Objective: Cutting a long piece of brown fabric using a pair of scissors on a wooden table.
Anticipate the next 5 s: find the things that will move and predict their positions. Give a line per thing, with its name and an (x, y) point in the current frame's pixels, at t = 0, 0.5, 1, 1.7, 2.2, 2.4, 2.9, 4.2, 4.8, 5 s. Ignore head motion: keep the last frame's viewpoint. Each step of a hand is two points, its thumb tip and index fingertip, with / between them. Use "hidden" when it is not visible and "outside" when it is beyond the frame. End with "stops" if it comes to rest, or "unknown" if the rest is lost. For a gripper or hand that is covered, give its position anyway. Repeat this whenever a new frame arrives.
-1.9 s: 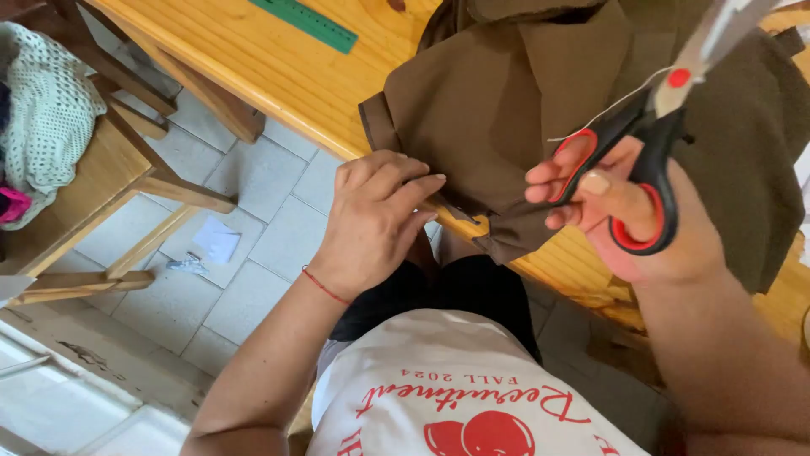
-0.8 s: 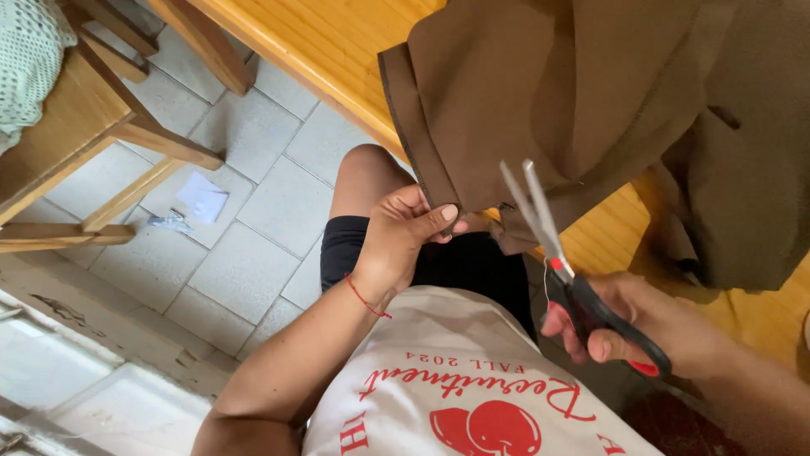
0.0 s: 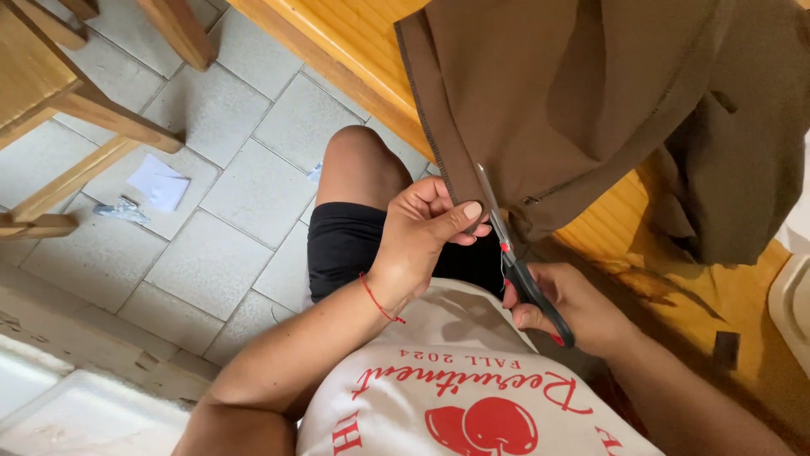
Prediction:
black and red scissors: (505, 250) (504, 248) (507, 246) (507, 249) (504, 252) (503, 246) (499, 242) (499, 231) stops
left hand: (477, 206)/(470, 206) (480, 205)/(473, 206) (483, 205)/(474, 205) (480, 180)/(477, 171) (472, 182)/(448, 195) (474, 183)/(453, 193) (477, 185)/(456, 194) (479, 193)/(461, 198) (477, 194)/(458, 198) (476, 180)/(452, 184)
right hand: (500, 317)/(507, 303) (491, 312)/(501, 304) (497, 309)/(511, 305) (507, 312)/(521, 308) (510, 319)/(517, 307) (513, 312)/(511, 305) (505, 305)/(509, 301) (492, 299)/(501, 290) stops

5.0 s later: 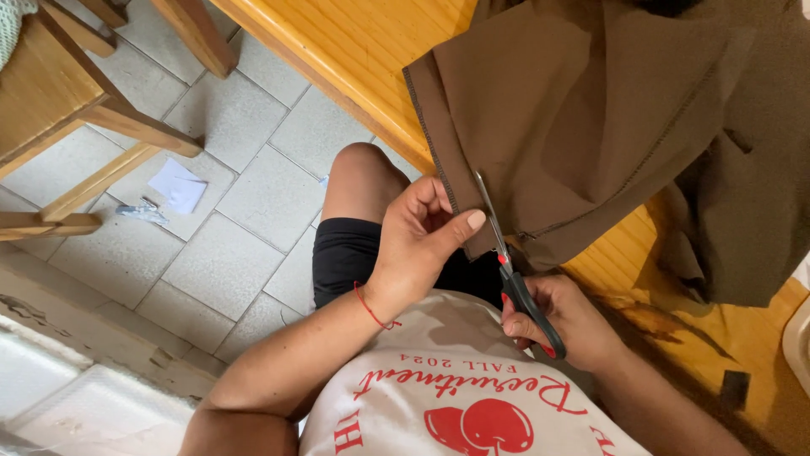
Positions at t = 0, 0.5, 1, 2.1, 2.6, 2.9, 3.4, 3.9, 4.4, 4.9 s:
black and red scissors: (502, 260) (505, 260) (507, 255) (508, 254) (508, 252) (507, 253) (508, 254) (506, 256) (508, 266) (512, 276)
brown fabric: (607, 132) (605, 134) (606, 134) (607, 134) (609, 135) (609, 135) (608, 134) (606, 136) (610, 138) (624, 139)
left hand: (481, 213)/(457, 215) (472, 199)/(445, 202) (477, 204)/(461, 174) (479, 216)/(462, 165) (481, 225)/(460, 169) (478, 224)/(457, 169) (477, 227)/(454, 168) (487, 217)/(468, 162) (463, 175)/(438, 191) (481, 185)/(460, 106)
right hand: (493, 328)/(508, 323) (493, 331)/(506, 322) (498, 327)/(508, 317) (501, 325)/(509, 314) (500, 326)/(506, 315) (496, 325)/(505, 317) (499, 323)/(511, 317) (498, 325)/(512, 322) (501, 331)/(520, 332) (505, 342)/(520, 337)

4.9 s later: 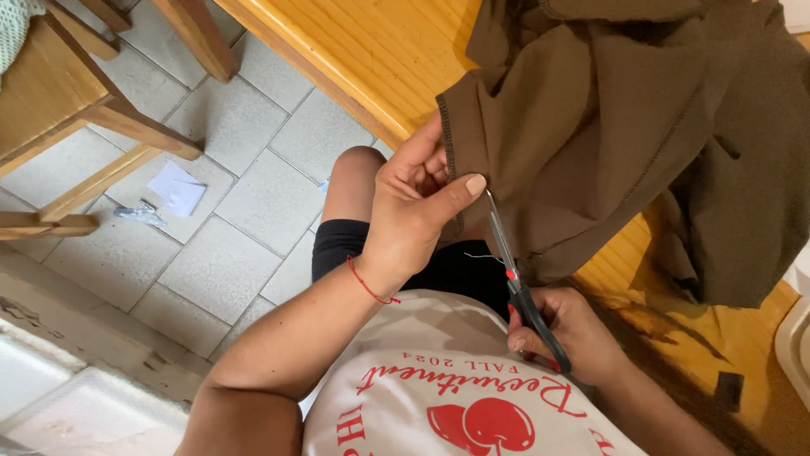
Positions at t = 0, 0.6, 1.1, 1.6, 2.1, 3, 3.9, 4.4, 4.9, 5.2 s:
black and red scissors: (511, 275) (509, 274) (509, 262) (509, 262) (509, 264) (510, 257) stops
left hand: (482, 181)/(463, 105) (485, 208)/(445, 116) (485, 217)/(435, 123) (485, 218)/(437, 125) (485, 218)/(439, 123) (488, 228)/(444, 134) (489, 233)/(446, 142) (491, 235)/(449, 145) stops
right hand: (504, 340)/(518, 335) (502, 338)/(512, 332) (505, 330)/(507, 322) (504, 327)/(509, 321) (504, 329)/(512, 324) (506, 325)/(506, 318) (508, 327)/(503, 317) (512, 327)/(502, 316) (507, 323)/(505, 317) (505, 319)/(507, 317)

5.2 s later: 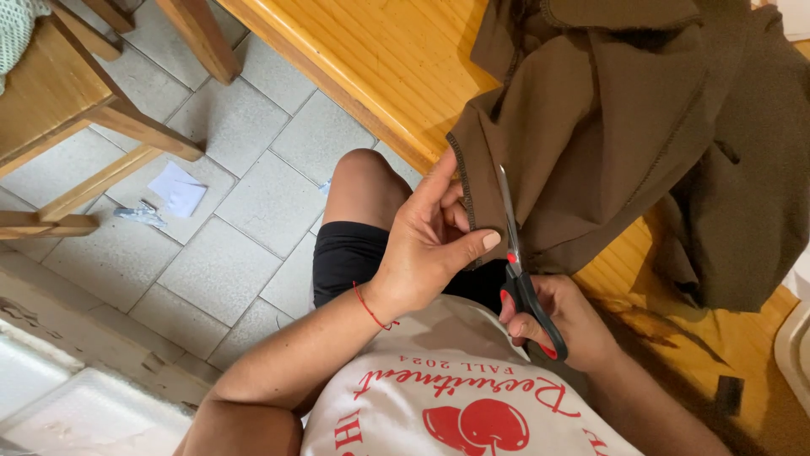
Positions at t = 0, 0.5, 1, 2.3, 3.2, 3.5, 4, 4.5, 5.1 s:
black and red scissors: (511, 258) (514, 259) (515, 251) (518, 248) (519, 251) (517, 254) (525, 265) (538, 269) (506, 283)
brown fabric: (623, 142) (624, 141) (625, 141) (626, 140) (626, 142) (625, 141) (654, 137) (697, 124) (642, 144)
left hand: (493, 239)/(454, 150) (494, 240)/(455, 151) (495, 248)/(460, 158) (497, 252)/(460, 159) (497, 253)/(462, 157) (477, 209)/(460, 210) (510, 114)/(518, 82) (547, 44)/(539, 72) (456, 143)/(450, 174)
right hand: (507, 322)/(509, 320) (507, 323)/(515, 321) (514, 318)/(509, 312) (517, 314)/(510, 311) (513, 314)/(517, 314) (511, 320)/(516, 317) (515, 330)/(521, 324) (525, 336)/(527, 329) (501, 345)/(514, 340)

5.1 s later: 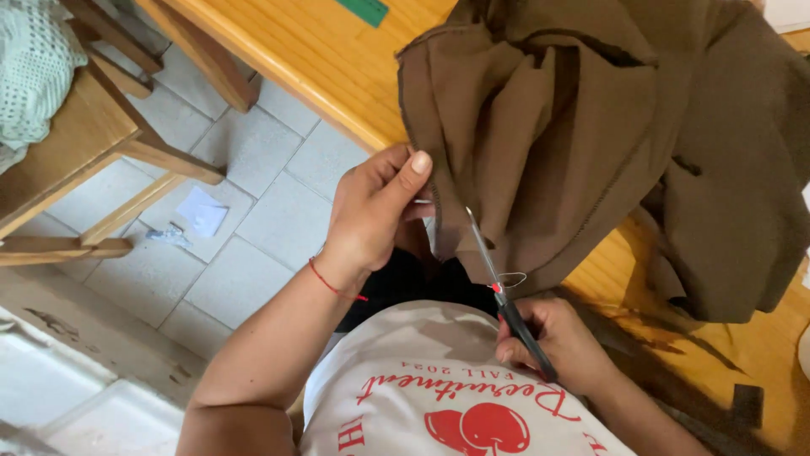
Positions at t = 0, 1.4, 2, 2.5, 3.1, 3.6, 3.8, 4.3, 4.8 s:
black and red scissors: (497, 290) (486, 288) (486, 281) stops
brown fabric: (601, 146) (573, 156) stops
left hand: (423, 156)/(424, 185) (457, 243)/(457, 212) (457, 247)/(457, 205) (459, 249)/(459, 203) (464, 249)/(462, 207) (465, 251)/(463, 211) (464, 252)/(462, 215) (466, 221)/(447, 214) (470, 236)/(446, 247)
right hand: (495, 352)/(507, 347) (480, 364)/(484, 344) (490, 361)/(481, 341) (487, 357)/(478, 337) (474, 345)/(477, 323) (472, 341)/(475, 324) (470, 341)/(475, 324) (472, 347)/(478, 330) (472, 349)/(481, 330)

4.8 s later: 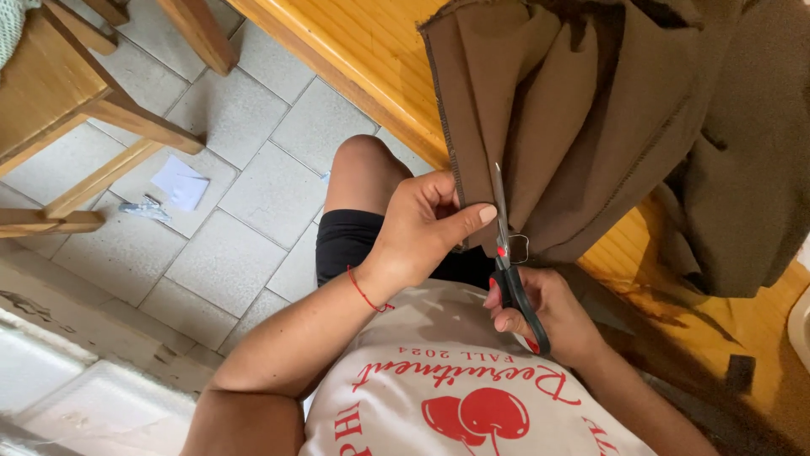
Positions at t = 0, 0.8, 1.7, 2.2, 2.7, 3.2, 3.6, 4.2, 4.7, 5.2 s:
left hand: (492, 211)/(466, 222) (488, 217)/(480, 218) (493, 221)/(476, 227) (493, 215)/(467, 226) (490, 195)/(470, 212) (492, 200)/(474, 216) (491, 202)/(475, 215) (488, 203)/(475, 213) (486, 175)/(461, 189) (493, 192)/(470, 212)
right hand: (486, 326)/(492, 307) (486, 324)/(494, 313) (493, 316)/(494, 305) (486, 313)/(494, 308) (496, 319)/(493, 305) (495, 313)/(494, 305) (498, 316)/(494, 303) (497, 311)/(495, 306) (491, 311)/(497, 308) (504, 321)/(493, 307)

